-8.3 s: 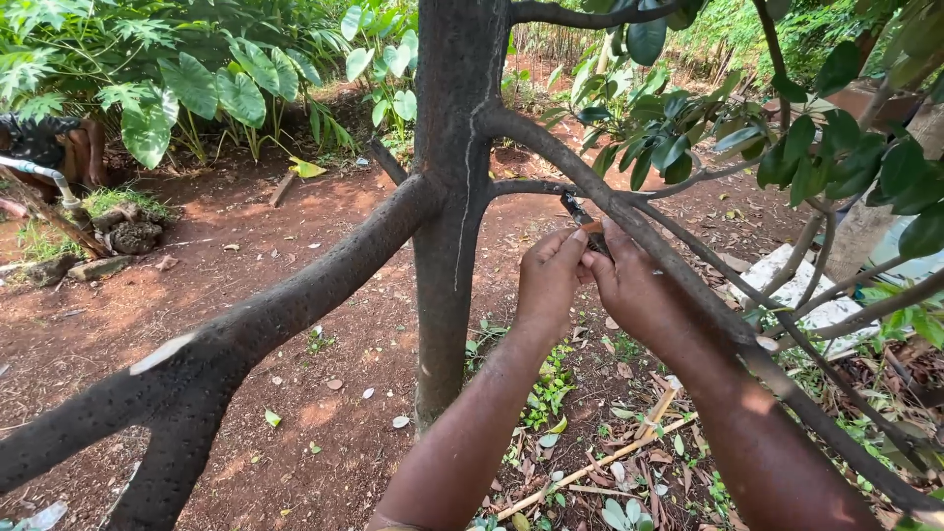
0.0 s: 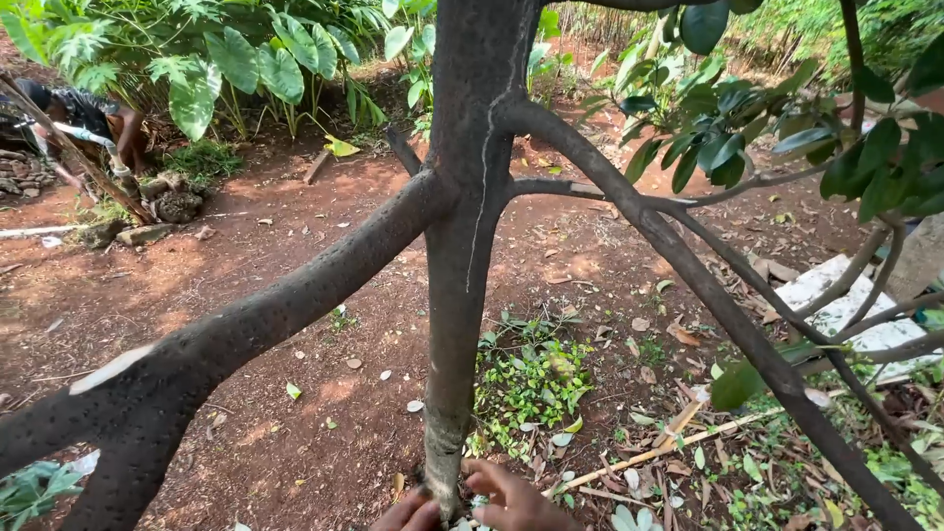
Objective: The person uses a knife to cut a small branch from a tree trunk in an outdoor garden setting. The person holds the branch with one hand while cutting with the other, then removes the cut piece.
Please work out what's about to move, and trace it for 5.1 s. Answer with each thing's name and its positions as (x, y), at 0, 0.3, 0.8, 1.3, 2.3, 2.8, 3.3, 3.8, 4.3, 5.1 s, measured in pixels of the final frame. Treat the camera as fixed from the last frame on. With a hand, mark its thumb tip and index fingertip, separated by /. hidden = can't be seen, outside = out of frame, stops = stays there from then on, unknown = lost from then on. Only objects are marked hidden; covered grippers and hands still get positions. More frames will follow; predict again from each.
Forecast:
orange utility knife: hidden (504, 464) (624, 489) (616, 388) (600, 174) stops
left hand: (439, 502)/(450, 487) (514, 475)/(527, 473) (486, 495)/(488, 488) (406, 398)/(375, 365) (487, 304)/(428, 277) stops
right hand: (477, 510)/(455, 469) (499, 487)/(485, 462) outside/(621, 476) outside (629, 173)/(601, 174) (635, 177)/(609, 186) (640, 167)/(633, 184) (642, 166)/(640, 182) (639, 169)/(615, 175) (643, 165)/(618, 184)

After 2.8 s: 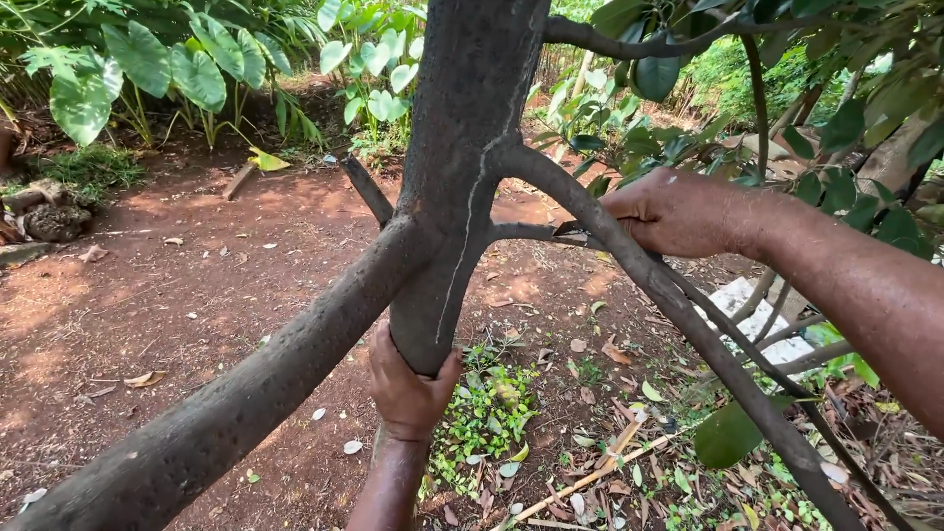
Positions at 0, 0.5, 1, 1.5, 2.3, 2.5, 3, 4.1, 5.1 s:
orange utility knife: (581, 226) (582, 226) (582, 225) (580, 221) (579, 226) (580, 227) (583, 225) (588, 231) (676, 231)
left hand: (456, 354)/(385, 326) (456, 355)/(385, 327) (456, 355)/(386, 327) (457, 354)/(387, 328) (457, 354)/(384, 328) (458, 355)/(384, 327) (456, 354)/(385, 328) (454, 354)/(385, 327) (451, 368)/(394, 350)
right hand: (620, 228)/(591, 235) (626, 219)/(617, 234) (627, 217)/(624, 233) (623, 220)/(596, 224) (625, 216)/(598, 233) (626, 217)/(615, 237) (631, 217)/(625, 233) (632, 214)/(629, 230) (668, 252)/(668, 234)

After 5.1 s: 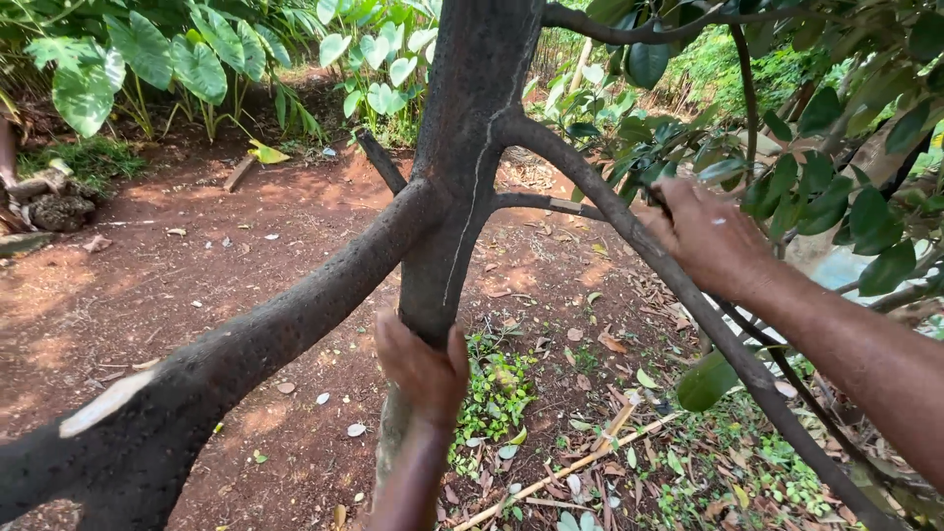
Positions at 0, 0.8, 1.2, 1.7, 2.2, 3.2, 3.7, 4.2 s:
orange utility knife: (658, 199) (658, 211) (662, 215) (658, 216) (658, 217) (655, 216) (658, 225) (660, 224)
left hand: (459, 326)/(407, 309) (572, 207)/(583, 223) (576, 214)/(586, 225) (557, 212)/(557, 214) (570, 241)/(571, 244) (567, 232)/(583, 234) (565, 234)/(567, 238) (539, 300)/(541, 301)
right hand: (651, 217)/(652, 203) (650, 233)/(654, 239) (653, 236)/(662, 239) (649, 236)/(664, 241) (648, 236)/(662, 242) stops

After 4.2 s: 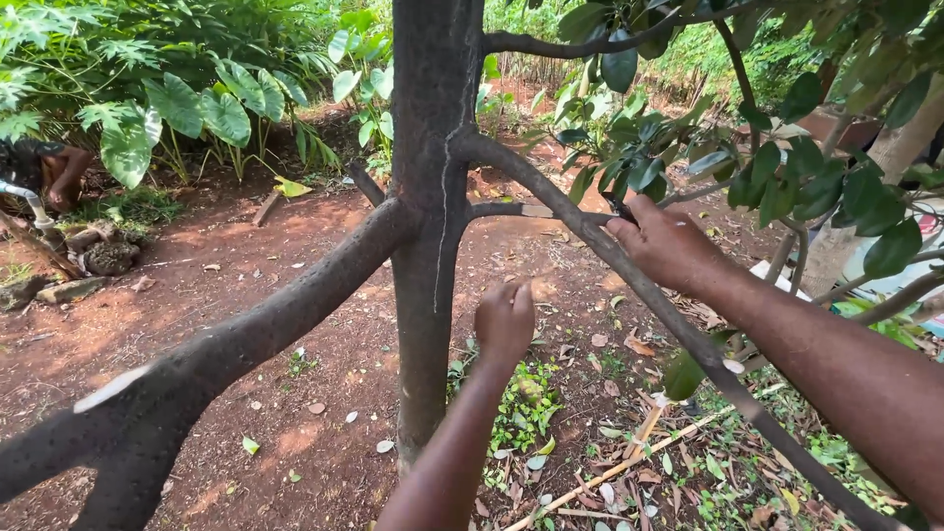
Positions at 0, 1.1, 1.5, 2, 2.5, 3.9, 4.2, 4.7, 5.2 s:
orange utility knife: (622, 209) (528, 207) (528, 206) (529, 206) (532, 215) stops
left hand: (525, 292)/(530, 293) (461, 314)/(395, 286) (462, 312)/(395, 286) (461, 313)/(395, 287) stops
right hand: (605, 223)/(623, 227) (541, 215)/(549, 221) (542, 210)/(553, 220) (536, 201)/(573, 224) (567, 233)/(549, 204) (552, 212)/(566, 222) (557, 216)/(571, 219) (533, 205)/(585, 226) (539, 207)/(588, 219)

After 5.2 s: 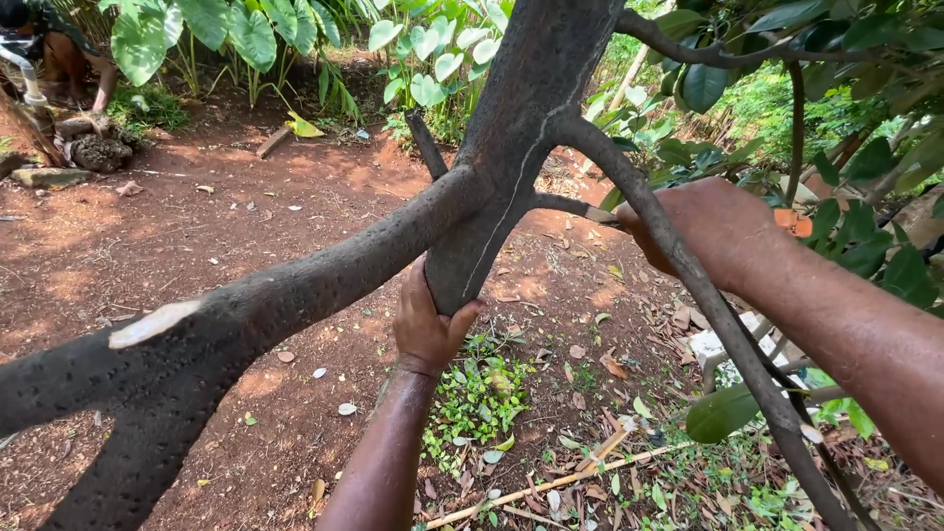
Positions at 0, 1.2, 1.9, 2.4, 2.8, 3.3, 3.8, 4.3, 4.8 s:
orange utility knife: (612, 223) hidden (582, 278) (579, 238) (574, 242) (579, 237) (578, 239) (570, 232) (577, 139)
left hand: (481, 305)/(419, 259) (481, 308)/(434, 270) (484, 311)/(435, 265) (483, 309)/(433, 263) (485, 307)/(432, 260) (482, 307)/(428, 262) stops
right hand: (617, 218)/(667, 244) (712, 376)/(684, 291) (562, 274)/(558, 279) (556, 235)/(557, 236) (561, 238)/(559, 236) (559, 232)/(556, 232) (558, 236)/(556, 234) (552, 210)/(553, 198) (547, 165)/(553, 160)

